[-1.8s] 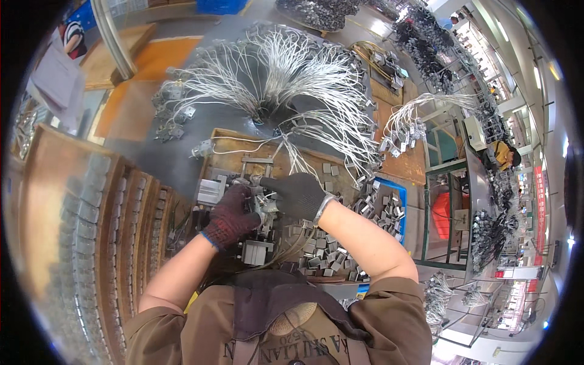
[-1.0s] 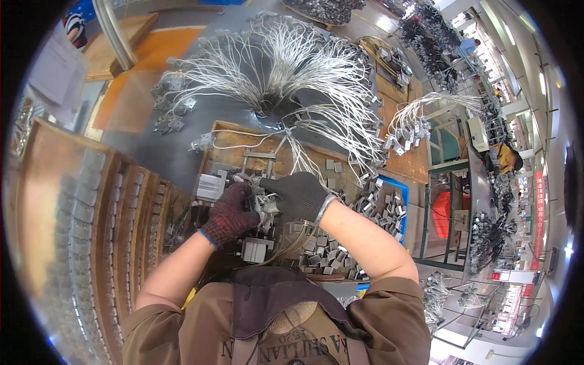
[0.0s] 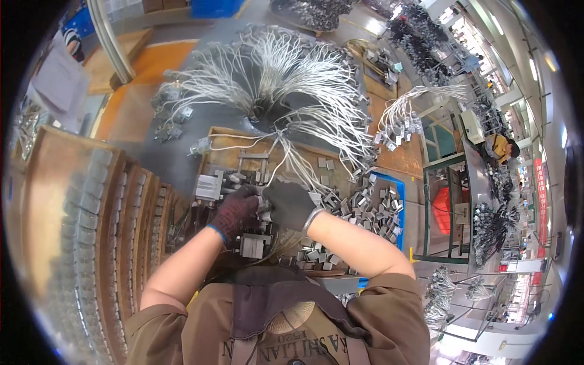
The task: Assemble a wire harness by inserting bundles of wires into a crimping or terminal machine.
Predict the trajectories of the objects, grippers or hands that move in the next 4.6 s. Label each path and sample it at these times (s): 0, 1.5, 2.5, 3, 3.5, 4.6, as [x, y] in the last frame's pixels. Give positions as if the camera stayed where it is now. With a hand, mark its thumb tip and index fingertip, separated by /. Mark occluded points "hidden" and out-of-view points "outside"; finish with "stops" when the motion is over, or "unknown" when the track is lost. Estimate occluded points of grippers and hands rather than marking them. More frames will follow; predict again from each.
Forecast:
left hand: [260, 207]/[260, 198] [263, 184]/[254, 181] [280, 230]/[284, 213] [278, 247]/[278, 227] [238, 255]/[245, 240] [320, 336]/[322, 328]
right hand: [270, 215]/[268, 198] [268, 208]/[270, 198] [263, 184]/[254, 182] [275, 242]/[277, 231] [288, 300]/[270, 295] [390, 328]/[379, 313]

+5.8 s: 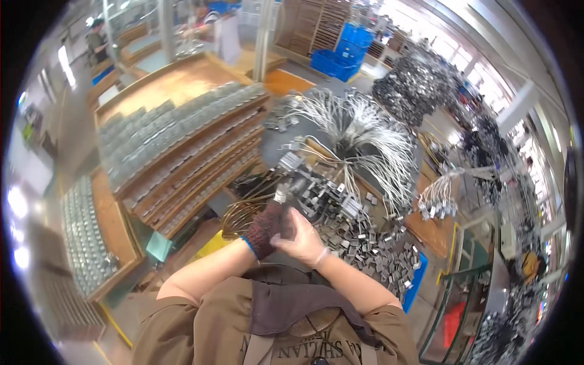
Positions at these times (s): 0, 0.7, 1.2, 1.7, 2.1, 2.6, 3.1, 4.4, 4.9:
dark red work glove with blue cuff: [267, 228] [254, 182] [233, 186] [232, 180] stops
dark gray work glove: [286, 224] [269, 204] [252, 170] stops
clear plastic glove: hidden hidden hidden hidden hidden [280, 189] [274, 209] [256, 215] [264, 211]
left hand: [275, 200]/[291, 205] [256, 173]/[261, 163] [224, 180]/[229, 186] [206, 168]/[235, 173] [280, 217]/[280, 209] [275, 222]/[271, 207] [251, 213]/[249, 218] [237, 202]/[241, 212] [245, 214]/[244, 223]
right hand: [273, 239]/[287, 212] [267, 170]/[269, 165] [244, 186]/[245, 175] [292, 160]/[255, 162] [290, 165]/[272, 162] [268, 180]/[269, 168] [253, 214]/[255, 188] [289, 212]/[250, 215] [298, 200]/[260, 202]

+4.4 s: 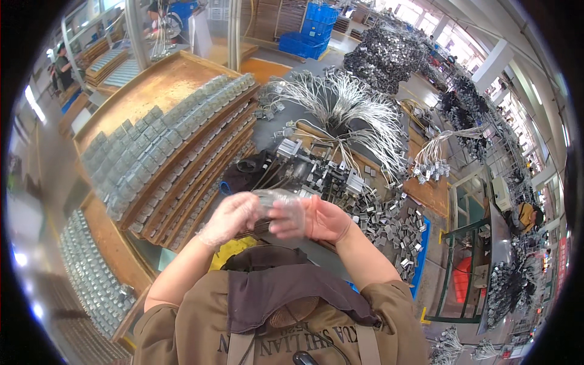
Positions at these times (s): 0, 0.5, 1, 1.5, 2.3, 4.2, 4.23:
clear plastic glove: [278, 210] [285, 204] [288, 201] [286, 214] [276, 200] [259, 185] [259, 185]
left hand: [254, 200]/[259, 209] [264, 210]/[264, 220] [269, 223]/[264, 232] [277, 225]/[269, 228] [231, 206]/[249, 208] [257, 203]/[256, 185] [260, 209]/[258, 188]
right hand: [315, 200]/[271, 211] [319, 187]/[279, 196] [327, 186]/[280, 195] [313, 204]/[277, 212] [323, 189]/[314, 190] [258, 199]/[260, 196] [262, 197]/[264, 194]

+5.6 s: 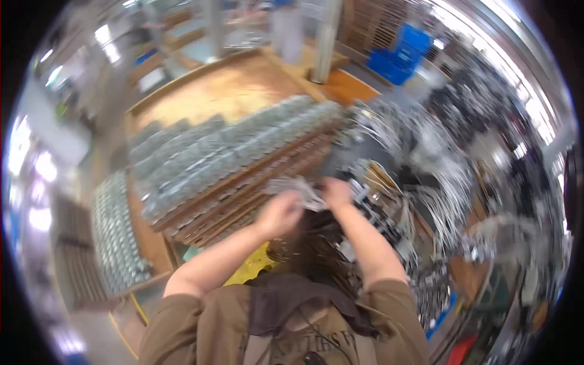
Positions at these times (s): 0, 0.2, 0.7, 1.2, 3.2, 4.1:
clear plastic glove: [301, 192] [317, 194] [301, 202] stops
left hand: [303, 208]/[304, 202] [315, 209]/[319, 206] [282, 240]/[290, 226] [239, 322]/[243, 313] [264, 302]/[270, 289] [257, 293]/[258, 282]
right hand: [329, 187]/[329, 183] [352, 172]/[351, 170] [311, 202]/[309, 199] [326, 313]/[330, 309] [274, 301]/[275, 292] [305, 285]/[305, 279]

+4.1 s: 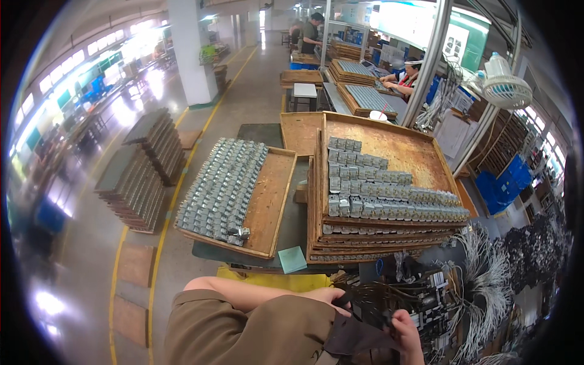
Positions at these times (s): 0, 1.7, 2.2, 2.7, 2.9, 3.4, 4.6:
black waist bag with strap: [365, 319] hidden outside [428, 341] outside outside outside
left hand: [347, 314]/[347, 307] [372, 358]/[435, 328] [455, 339]/[438, 343] [490, 330]/[494, 332] [512, 352]/[504, 354] [479, 359]/outside unknown

